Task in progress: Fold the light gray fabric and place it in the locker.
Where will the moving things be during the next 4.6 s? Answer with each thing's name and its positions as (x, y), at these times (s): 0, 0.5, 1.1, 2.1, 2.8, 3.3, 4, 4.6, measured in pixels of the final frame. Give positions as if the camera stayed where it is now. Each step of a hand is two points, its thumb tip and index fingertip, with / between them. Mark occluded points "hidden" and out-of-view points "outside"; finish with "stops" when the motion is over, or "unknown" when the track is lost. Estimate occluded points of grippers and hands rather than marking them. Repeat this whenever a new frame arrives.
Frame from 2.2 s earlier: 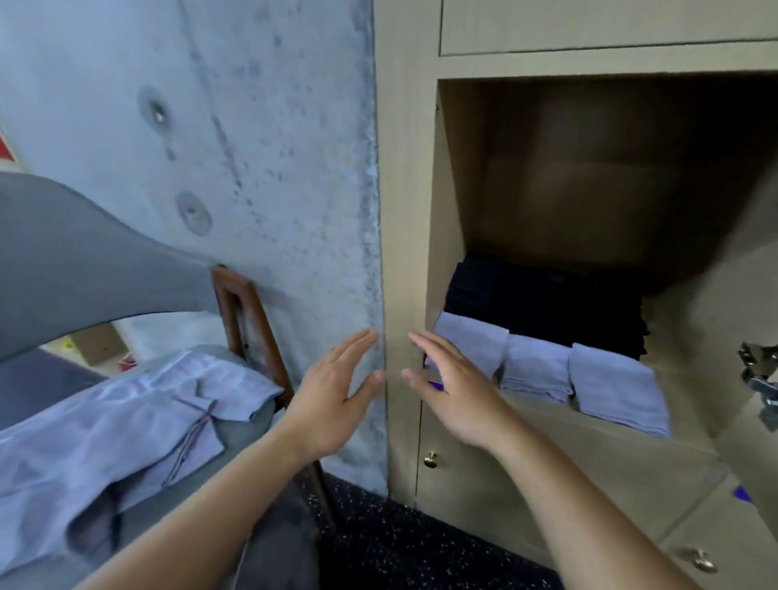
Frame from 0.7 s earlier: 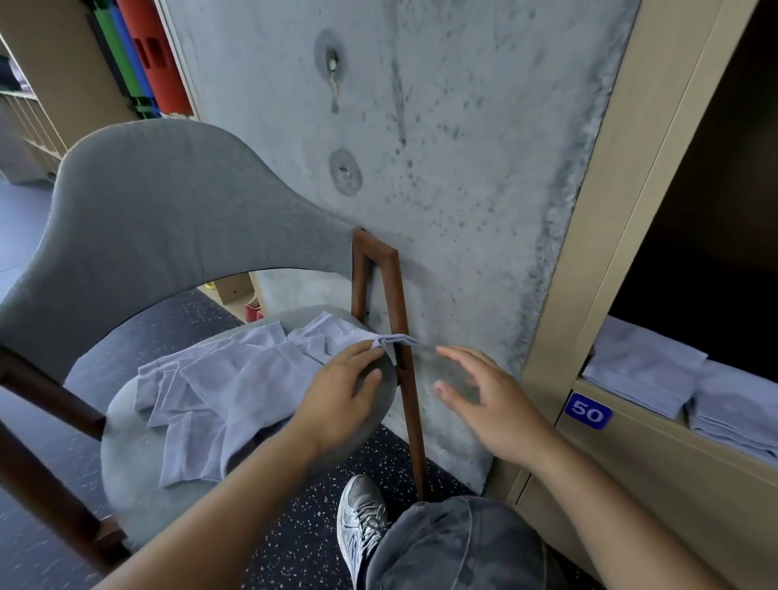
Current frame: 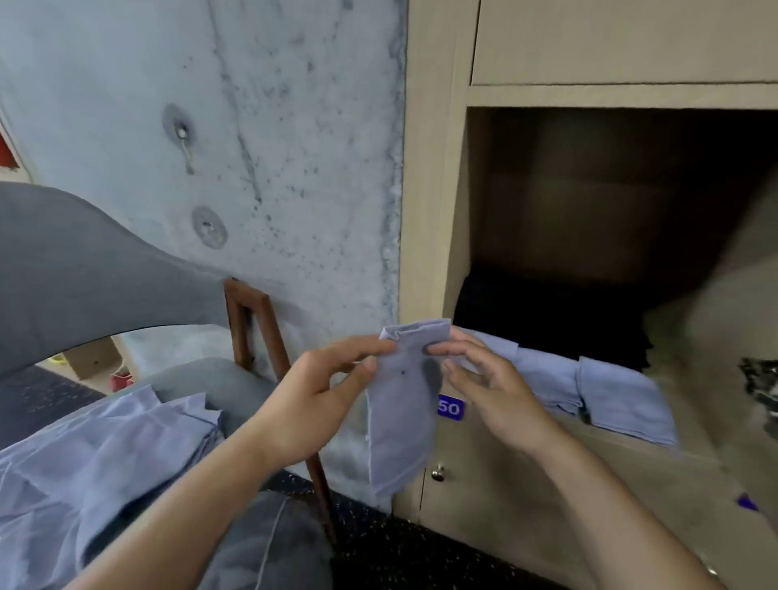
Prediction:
light gray fabric piece: (402, 408) (534, 379) (515, 389) (504, 425) (505, 424) (526, 440) (508, 395) (552, 375)
left hand: (368, 359)/(393, 345) (493, 378)/(519, 370) (484, 380)/(506, 366) (478, 407)/(487, 377) (471, 395)/(490, 390) (494, 410)/(503, 369) (493, 400)/(495, 356) (532, 367)/(532, 349)
right hand: (438, 360)/(422, 351) (572, 379)/(555, 352) (572, 402)/(558, 367) (544, 425)/(542, 378) (545, 419)/(543, 399) (564, 400)/(561, 393) (549, 416)/(543, 378) (593, 383)/(587, 359)

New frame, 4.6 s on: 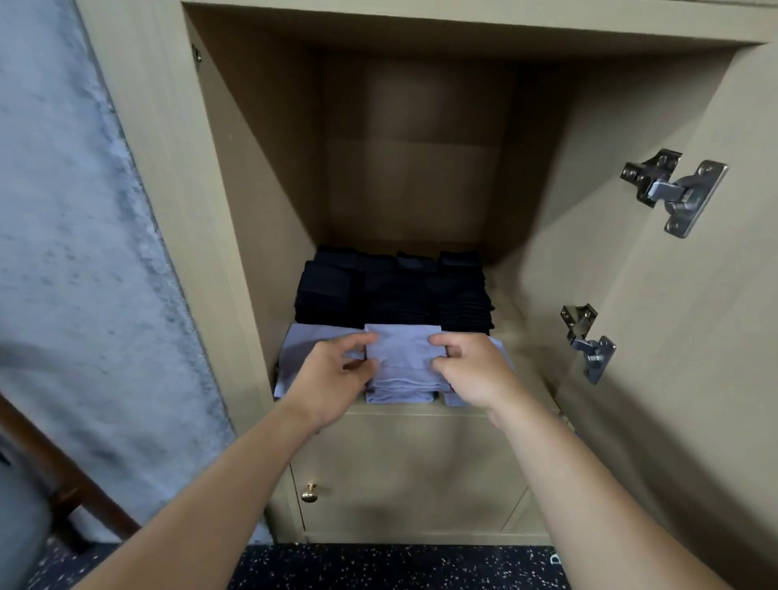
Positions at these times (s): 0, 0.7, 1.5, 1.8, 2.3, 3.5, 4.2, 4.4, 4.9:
light gray fabric piece: outside outside outside outside outside outside outside outside (99, 418)
left hand: (374, 359)/(375, 337) (384, 363)/(383, 342) (383, 361)/(383, 337) (372, 361)/(369, 337) (282, 409)/(277, 366) outside outside outside (173, 423)/(175, 361)
right hand: (438, 361)/(432, 334) (412, 355)/(419, 328) (407, 357)/(414, 333) (407, 350)/(413, 330) (320, 384)/(327, 338) outside outside outside (214, 396)/(197, 342)

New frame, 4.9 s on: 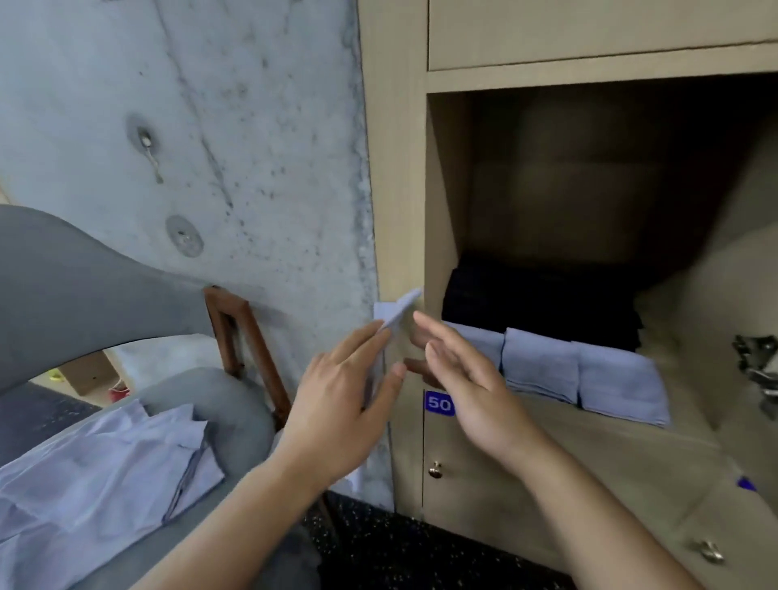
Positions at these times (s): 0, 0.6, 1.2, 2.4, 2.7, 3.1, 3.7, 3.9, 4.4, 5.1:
light gray fabric piece: (383, 341) (504, 347) (519, 393) (482, 417) (481, 418) (489, 422) (478, 406) (468, 385) (475, 404) (477, 391)
left hand: (399, 361)/(390, 326) (552, 409)/(560, 379) (468, 386)/(486, 361) (495, 392)/(492, 350) (462, 382)/(478, 349) (464, 376)/(474, 328) (435, 356)/(464, 340) (432, 349)/(448, 325) (443, 384)/(459, 345) (435, 366)/(451, 354)
right hand: (424, 349)/(408, 314) (553, 351)/(526, 334) (558, 357)/(545, 340) (507, 378)/(492, 338) (516, 373)/(512, 324) (523, 370)/(528, 316) (526, 365)/(505, 353) (527, 360)/(519, 328) (509, 388)/(507, 353) (521, 382)/(518, 368)

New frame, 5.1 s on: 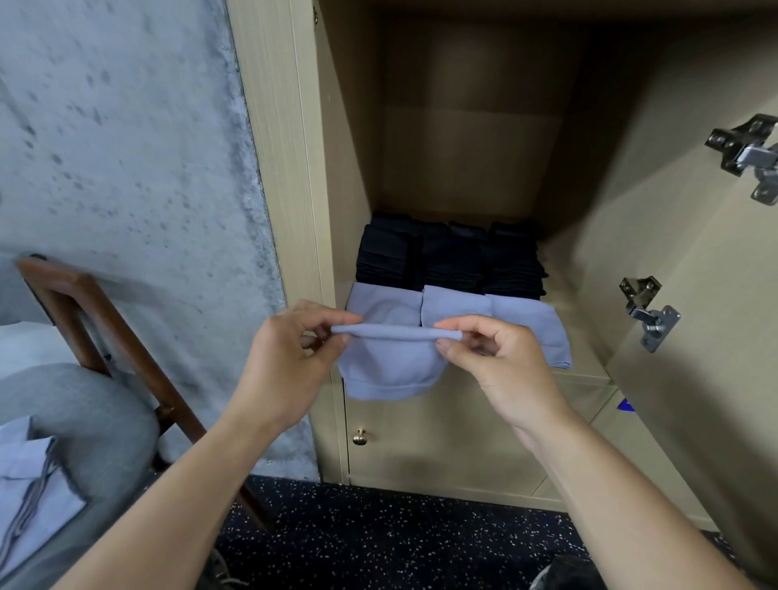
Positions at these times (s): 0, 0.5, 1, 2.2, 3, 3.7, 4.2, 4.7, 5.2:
light gray fabric piece: (393, 359) (410, 369) (396, 353) (385, 307) stops
left hand: (345, 336)/(362, 320) (358, 315)/(368, 295) (383, 368)/(377, 305) (363, 342)/(354, 303) (404, 329)/(400, 310) (406, 329)/(399, 305) (351, 361)/(351, 307) (163, 440)/(152, 372) outside
right hand: (439, 343)/(436, 329) (453, 319)/(443, 319) (436, 336)/(438, 303) (406, 306)/(415, 279) (431, 318)/(433, 296) (428, 325)/(431, 298) (367, 349)/(367, 307) (215, 415)/(210, 362) (92, 502)/(75, 460)

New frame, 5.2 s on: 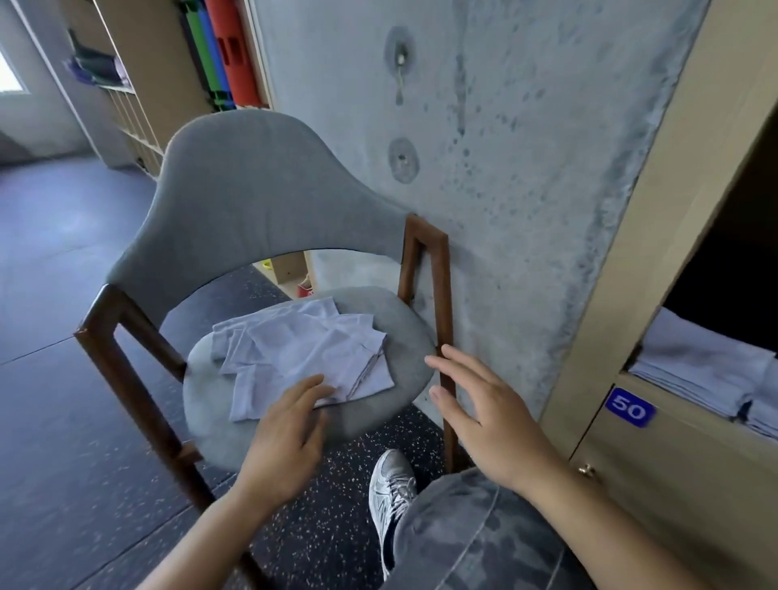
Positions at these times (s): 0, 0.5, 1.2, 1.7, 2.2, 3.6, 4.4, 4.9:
light gray fabric piece: (322, 350) (322, 350) (317, 348) (411, 315) (623, 387) (731, 436) (702, 451) (719, 445)
left hand: (324, 416)/(335, 393) (324, 423)/(340, 405) (331, 399)/(341, 387) (403, 322)/(424, 305) (631, 302)/(678, 300) (721, 378)/(766, 380) (699, 406)/(734, 371) (701, 388)/(727, 393)
right hand: (433, 386)/(424, 355) (430, 391)/(420, 359) (455, 393)/(442, 358) (538, 362)/(526, 321) outside outside outside outside

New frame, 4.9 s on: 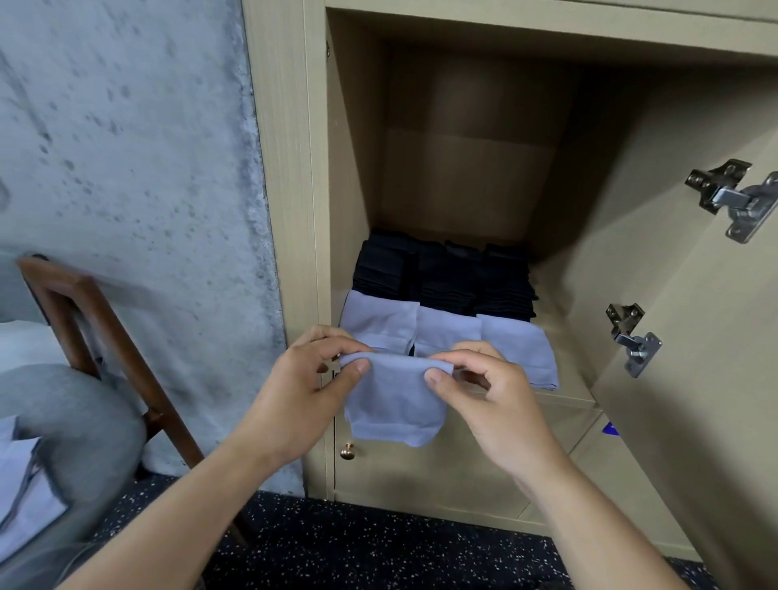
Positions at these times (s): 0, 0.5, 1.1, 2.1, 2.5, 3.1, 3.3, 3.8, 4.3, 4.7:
light gray fabric piece: (395, 395) (412, 407) (394, 380) (416, 348) (450, 327) (455, 339) (453, 338) (446, 330) stops
left hand: (363, 362)/(377, 360) (385, 380)/(388, 328) (354, 351)/(368, 309) (406, 375)/(408, 314) (426, 348)/(428, 298) (419, 346)/(425, 309) (423, 341)/(425, 307) (437, 346)/(430, 333) (436, 346)/(430, 328) (430, 327)/(422, 299)
right hand: (428, 373)/(423, 367) (444, 357)/(431, 358) (414, 385)/(413, 335) (447, 371)/(448, 325) (481, 344)/(481, 310) (481, 354)/(481, 328) (476, 352)/(478, 324) (455, 339)/(467, 312) (450, 339)/(458, 319) (449, 322)/(456, 303)

